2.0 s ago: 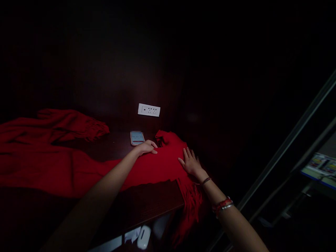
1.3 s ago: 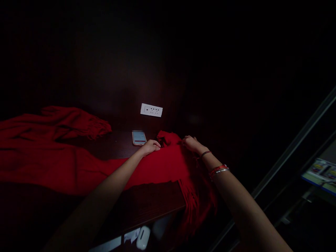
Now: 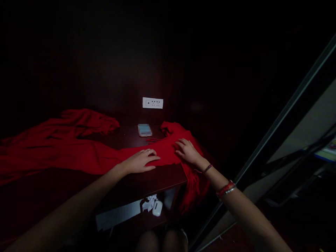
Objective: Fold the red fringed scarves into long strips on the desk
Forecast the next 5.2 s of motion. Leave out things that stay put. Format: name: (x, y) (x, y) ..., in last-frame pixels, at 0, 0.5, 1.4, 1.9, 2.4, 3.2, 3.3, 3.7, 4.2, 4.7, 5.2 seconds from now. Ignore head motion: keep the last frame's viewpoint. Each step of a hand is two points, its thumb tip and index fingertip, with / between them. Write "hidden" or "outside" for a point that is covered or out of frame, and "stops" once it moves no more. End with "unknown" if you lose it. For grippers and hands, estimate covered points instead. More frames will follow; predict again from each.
red fringed scarf: (125, 155) (128, 154) (127, 155) (131, 159) (120, 160) (116, 154) (116, 152) (122, 156) (127, 153) (130, 155) (131, 152)
left hand: (154, 167)/(160, 159) (151, 162)/(158, 160) (157, 165)/(160, 167) (131, 148)/(131, 146) (110, 148)/(117, 149) (14, 124)/(22, 119) (20, 134)/(26, 130) (116, 143)/(117, 141) (124, 144)/(122, 144) (126, 145)/(127, 145) (125, 140)/(129, 134)
right hand: (176, 152)/(175, 144) (172, 161)/(172, 161) (180, 160)/(178, 161) (154, 145)/(151, 145) (140, 149)/(140, 146) (141, 148)/(142, 147) (142, 148)/(142, 147) (143, 147)/(143, 146) (146, 142)/(145, 141) (151, 142)/(151, 141) (158, 137)/(158, 136)

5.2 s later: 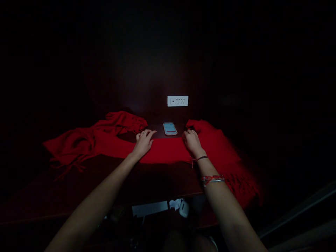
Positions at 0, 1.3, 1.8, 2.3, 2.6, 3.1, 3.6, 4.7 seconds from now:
left hand: (153, 139)/(156, 134) (153, 156)/(149, 159) (142, 159)/(147, 158) (148, 149)/(148, 152) (145, 146)/(146, 146) (145, 164)/(148, 161) (151, 156)/(152, 157) (134, 150)/(139, 144)
right hand: (184, 136)/(184, 136) (165, 156)/(164, 158) (167, 162)/(165, 159) (166, 159)/(165, 157) (167, 151)/(163, 151) (178, 166)/(175, 162) (177, 168)/(177, 165) (173, 154)/(171, 151)

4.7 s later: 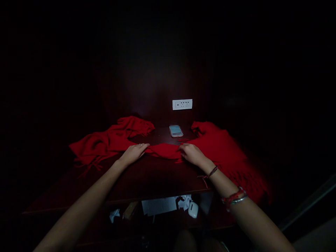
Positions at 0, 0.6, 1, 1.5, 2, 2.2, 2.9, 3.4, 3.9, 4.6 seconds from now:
red fringed scarf: (162, 150) (149, 149) (146, 150) (148, 148) (147, 148) (145, 148) (145, 148) (145, 161) (156, 161) (158, 156)
left hand: (144, 151)/(148, 146) (137, 148)/(140, 146) (131, 149)/(129, 148) (141, 152)/(135, 145) (129, 149)/(132, 145) (120, 145)/(122, 143) (99, 145)/(106, 141) (120, 159)/(123, 160) (160, 150)/(159, 151) (157, 142)/(157, 143)
right hand: (179, 154)/(178, 152) (157, 151)/(158, 152) (160, 149)/(161, 151) (161, 147)/(161, 149) (160, 147)/(160, 149) (159, 148)/(160, 149) (160, 157)/(157, 157) (163, 146)/(162, 148) (177, 145)/(178, 144) (182, 140)/(182, 141)

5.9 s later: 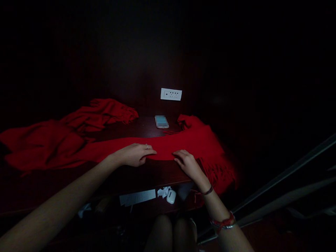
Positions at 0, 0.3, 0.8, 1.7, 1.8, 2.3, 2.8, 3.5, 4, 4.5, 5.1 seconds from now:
red fringed scarf: (147, 142) (150, 142) (152, 143) (157, 147) (159, 147) (158, 145) (154, 150) (149, 150) (147, 150) (148, 149) (144, 146)
left hand: (146, 158)/(158, 155) (151, 154)/(155, 154) (151, 155)/(153, 156) (155, 152)/(156, 153) (156, 153)/(160, 150) (157, 157)/(162, 147) (152, 155)/(153, 143) (144, 143)/(144, 136) (157, 138)/(155, 139) (161, 137)/(161, 137) (136, 132)/(135, 135)
right hand: (175, 158)/(172, 154) (170, 159)/(169, 154) (176, 154)/(175, 155) (193, 152)/(184, 147) (197, 145)/(189, 138) (180, 159)/(179, 149) (158, 155)/(159, 147) (155, 148)/(156, 142) (164, 145)/(166, 137) (165, 139)/(162, 129) (171, 137)/(168, 136)

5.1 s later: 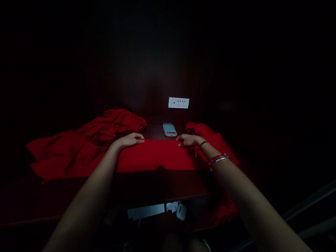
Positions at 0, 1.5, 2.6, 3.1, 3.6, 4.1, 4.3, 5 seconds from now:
red fringed scarf: (152, 155) (150, 163) (156, 156) (156, 159) (155, 162) (158, 160) (158, 156) (157, 156)
left hand: (146, 141)/(144, 143) (130, 147)/(128, 143) (152, 156)/(153, 150) (143, 163)/(148, 161) (170, 150)/(168, 148) (172, 152)/(177, 148) (173, 146)/(176, 143) (159, 141)/(156, 141)
right hand: (180, 146)/(177, 145) (186, 164)/(181, 149) (198, 145)/(198, 151) (207, 162)/(200, 160) (203, 141)/(200, 141) (211, 140)/(206, 137) (213, 139)/(208, 136) (209, 135)/(207, 135)

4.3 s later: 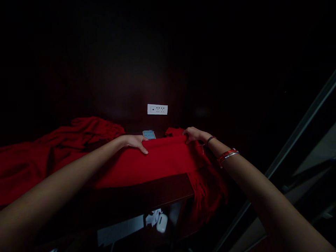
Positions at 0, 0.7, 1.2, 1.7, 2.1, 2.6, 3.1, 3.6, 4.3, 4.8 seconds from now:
red fringed scarf: (132, 165) (133, 165) (133, 163) (120, 162) (123, 160) (135, 156) (136, 156) (134, 156) stops
left hand: (147, 153)/(151, 150) (135, 148)/(132, 149) (126, 151)/(123, 153) (102, 147)/(101, 148) (120, 173)/(129, 162) (129, 161)/(132, 157) (125, 159)/(124, 160) (125, 158)/(122, 161) (125, 166)/(125, 168) (123, 166)/(123, 168)
right hand: (187, 143)/(184, 140) (185, 139)/(183, 139) (167, 155)/(163, 149) (158, 172)/(153, 162) (159, 174)/(151, 162) (162, 156)/(160, 152) (161, 166)/(159, 159) (173, 161)/(170, 159) (178, 166)/(176, 164) (181, 164)/(179, 163)

